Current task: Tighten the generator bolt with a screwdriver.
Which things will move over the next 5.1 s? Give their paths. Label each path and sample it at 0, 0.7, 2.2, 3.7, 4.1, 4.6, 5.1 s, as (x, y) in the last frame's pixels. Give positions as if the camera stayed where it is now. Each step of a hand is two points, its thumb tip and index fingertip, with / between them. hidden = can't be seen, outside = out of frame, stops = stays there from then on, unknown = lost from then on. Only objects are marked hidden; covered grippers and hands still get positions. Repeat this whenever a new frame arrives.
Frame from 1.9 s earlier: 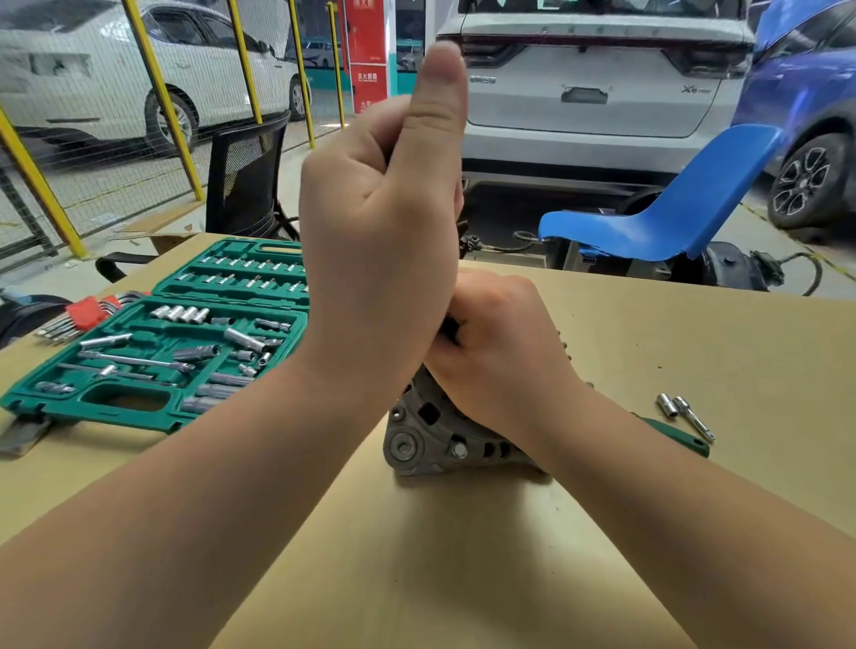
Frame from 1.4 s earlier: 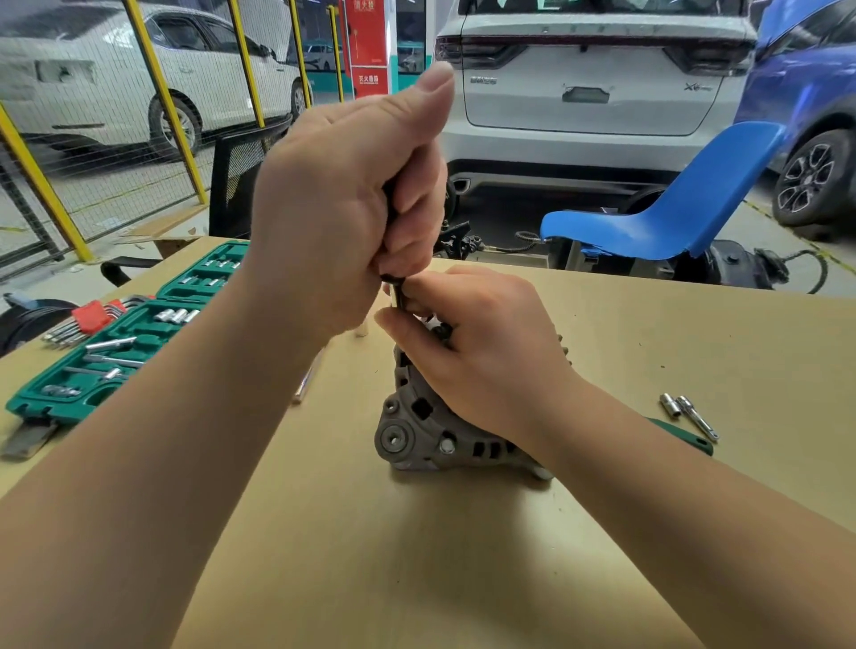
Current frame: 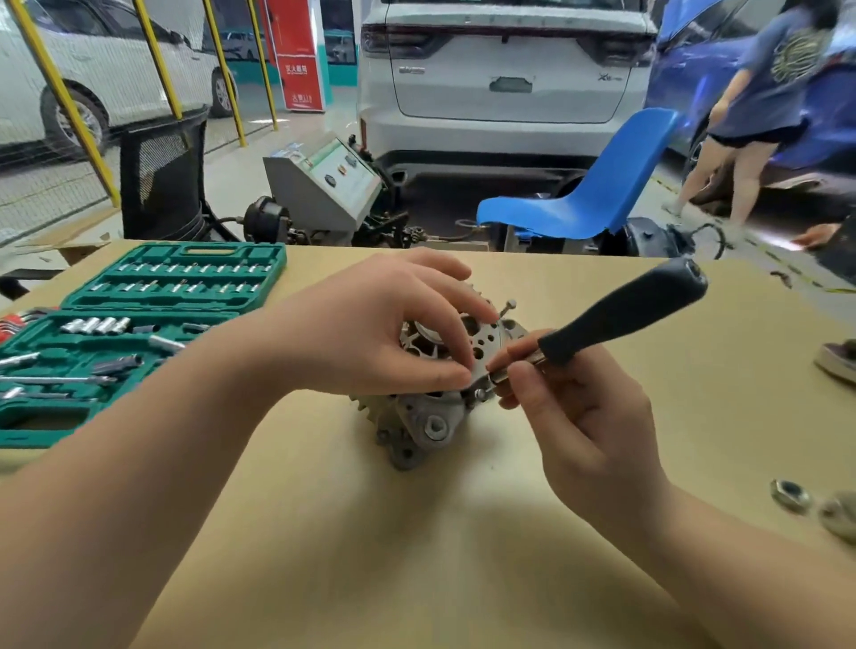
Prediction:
black-handled socket screwdriver: (602, 321) (609, 297) (572, 280) (597, 292) (595, 299) (588, 289) (541, 299)
gray metal car alternator: (428, 375) (432, 382) (442, 374) (466, 373) (463, 371) (455, 371) (443, 381)
left hand: (470, 372)/(471, 366) (488, 412)/(475, 392) (489, 403)/(476, 396) (522, 414)/(499, 382) (508, 411)/(506, 389) (496, 419)/(502, 400) (472, 458)/(494, 356)
right hand: (519, 364)/(511, 352) (522, 362)/(514, 351) (595, 246)/(541, 203) (604, 269)/(618, 226) (603, 240)/(597, 200) (580, 312)/(537, 253) (523, 318)/(524, 269)

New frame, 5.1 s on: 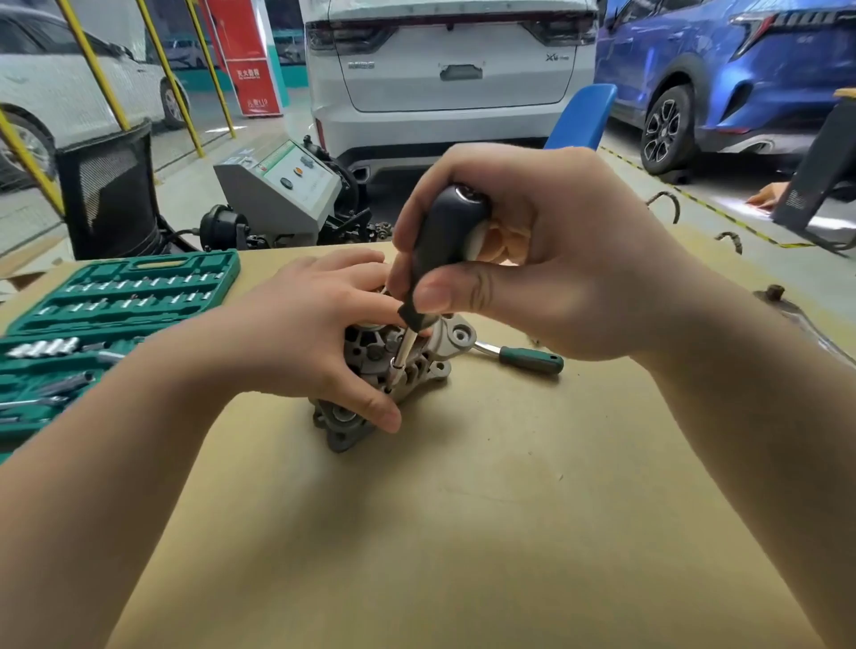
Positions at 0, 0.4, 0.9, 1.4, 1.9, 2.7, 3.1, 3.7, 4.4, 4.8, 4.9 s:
black-handled socket screwdriver: (433, 268) (418, 276) (386, 270) (458, 262) (421, 275) (451, 318) (404, 315) (448, 300) (449, 287) (474, 275) (483, 275)
gray metal car alternator: (374, 359) (352, 351) (350, 357) (363, 350) (348, 353) (348, 360) (350, 361) (349, 359) (322, 362) stops
left hand: (407, 427)/(430, 333) (355, 334)/(389, 266) (338, 319)/(357, 293) (317, 299)/(331, 263) (314, 297)/(323, 262) (314, 309)/(322, 268) (310, 310)/(324, 268) (310, 309)/(322, 266) (434, 334)/(438, 342) (511, 304)/(485, 297) (527, 279)/(487, 318)
right hand: (419, 286)/(415, 242) (387, 262)/(395, 236) (370, 318)/(306, 274) (432, 162)/(453, 224) (365, 178)/(408, 254) (474, 173)/(471, 274) (349, 212)/(380, 272) (439, 165)/(452, 248) (446, 275)/(428, 232) (460, 273)/(487, 213) (474, 281)/(498, 223)

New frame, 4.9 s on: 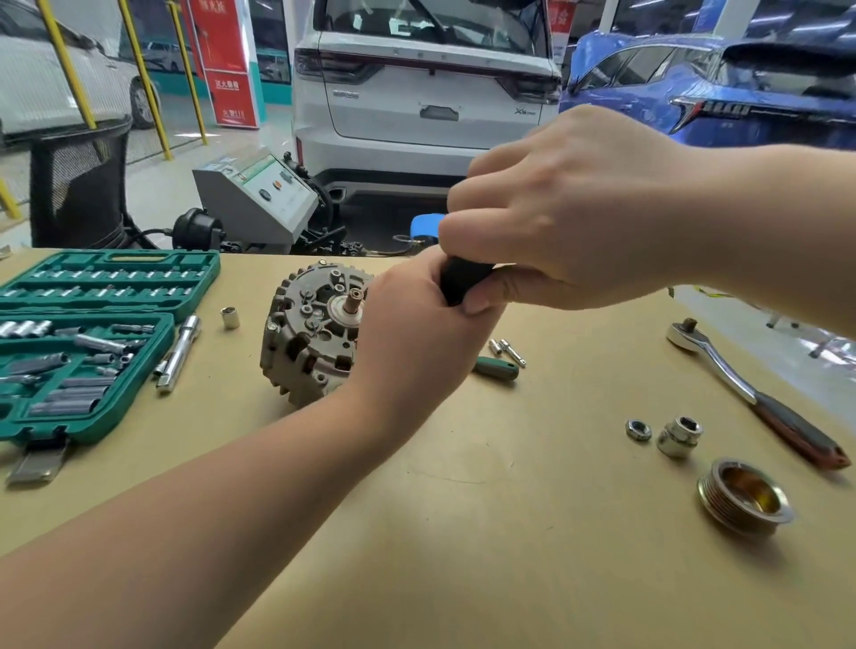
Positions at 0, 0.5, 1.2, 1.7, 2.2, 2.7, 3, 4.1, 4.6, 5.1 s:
black-handled socket screwdriver: (460, 278) (428, 258) (423, 280) (484, 213) (506, 224) (486, 210) (490, 206) (485, 206) (484, 210) (478, 211)
gray metal car alternator: (328, 335) (328, 335) (357, 337) (359, 336) (367, 346) stops
left hand: (493, 286)/(460, 313) (472, 313)/(439, 316) (362, 278)/(374, 261) (357, 278)/(371, 260) (414, 268)/(422, 259) (438, 302)/(436, 296) (443, 300)/(438, 296) (456, 289)/(453, 276) (459, 293)/(447, 273) (455, 290)/(442, 271)
right hand: (455, 279)/(474, 239) (404, 269)/(457, 239) (407, 281)/(419, 247) (466, 216)/(474, 166) (507, 210)/(509, 178) (465, 200)/(491, 146) (489, 220)/(522, 126) (478, 210)/(509, 151) (466, 217)/(508, 158) (466, 219)/(507, 160)

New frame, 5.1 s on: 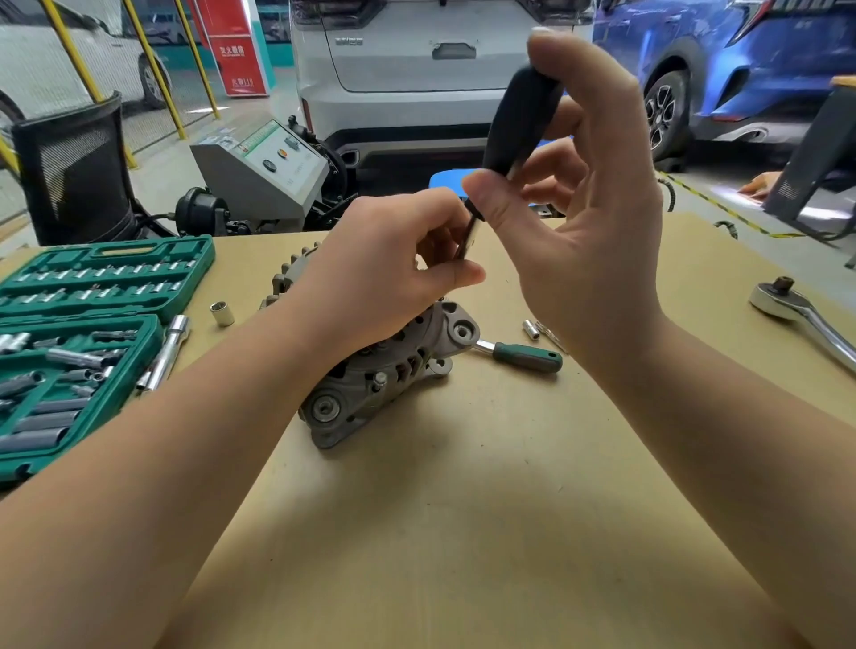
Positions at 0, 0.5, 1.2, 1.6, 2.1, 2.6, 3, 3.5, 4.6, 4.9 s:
black-handled socket screwdriver: (502, 158) (506, 165) (469, 158) (489, 156) (499, 165) (487, 158) (487, 160) stops
left hand: (477, 271)/(457, 246) (477, 259)/(469, 221) (462, 252)/(474, 221) (464, 253)/(475, 234) (476, 267)/(480, 247) (471, 263)/(459, 246) (465, 256)/(461, 238) (467, 253)/(463, 236) (470, 258)/(464, 233) (472, 260)/(461, 242)
right hand: (484, 172)/(544, 71) (467, 173)/(538, 53) (495, 186)/(538, 77) (486, 188)/(510, 93) (470, 191)/(501, 111) (477, 198)/(493, 127) (477, 194)/(492, 126) (483, 193)/(499, 127) (464, 197)/(487, 146) (469, 196)/(490, 135)

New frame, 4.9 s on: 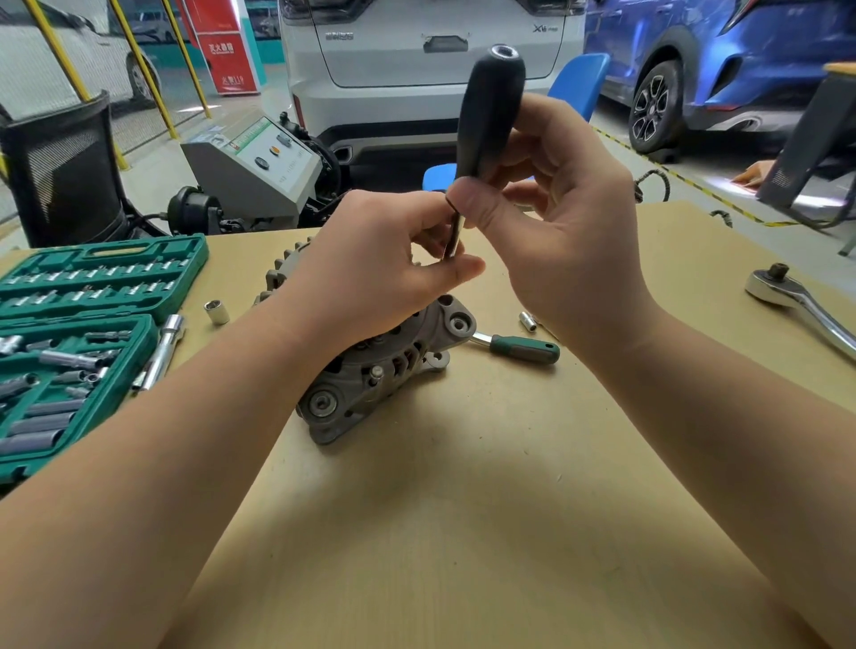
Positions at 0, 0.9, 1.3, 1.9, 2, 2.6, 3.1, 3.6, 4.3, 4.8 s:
right hand: (462, 186)/(482, 124) (463, 189)/(473, 128) (462, 191)/(475, 131) (450, 195)/(474, 136) (467, 184)/(490, 109) (476, 192)/(478, 127) (471, 193)/(479, 128) (458, 202)/(466, 155) (460, 195)/(467, 142) (468, 190)/(472, 142)

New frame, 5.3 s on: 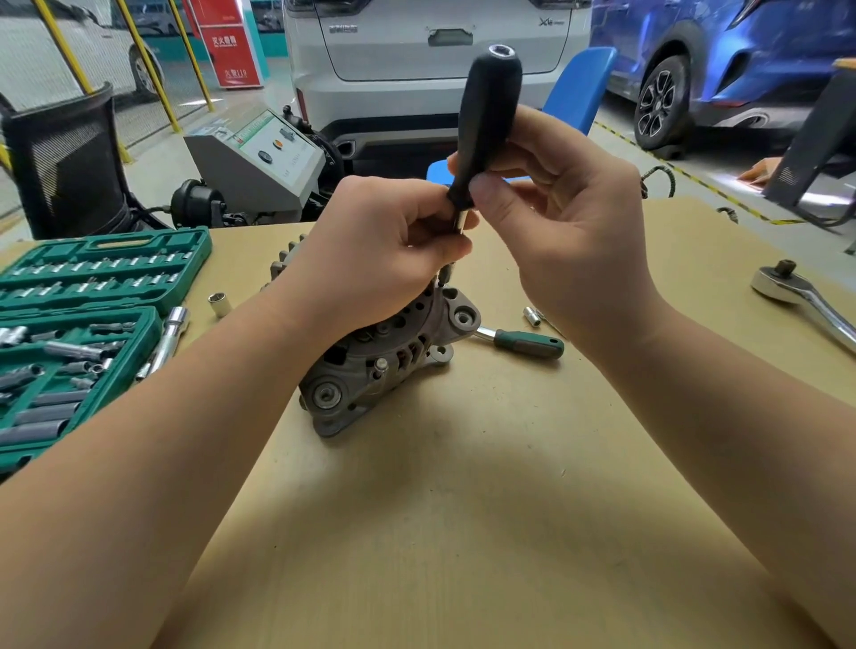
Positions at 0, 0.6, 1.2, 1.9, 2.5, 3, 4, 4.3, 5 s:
black-handled socket screwdriver: (476, 147) (477, 156) (486, 157) (462, 154) (495, 162) (482, 155) (475, 155) (471, 157) (486, 163)
right hand: (484, 186)/(482, 128) (460, 199)/(470, 140) (468, 190)/(472, 147) (465, 196)/(465, 137) (454, 187)/(477, 149) (463, 196)/(477, 147) (470, 200)/(479, 143) (468, 198)/(478, 138) (466, 194)/(477, 151)

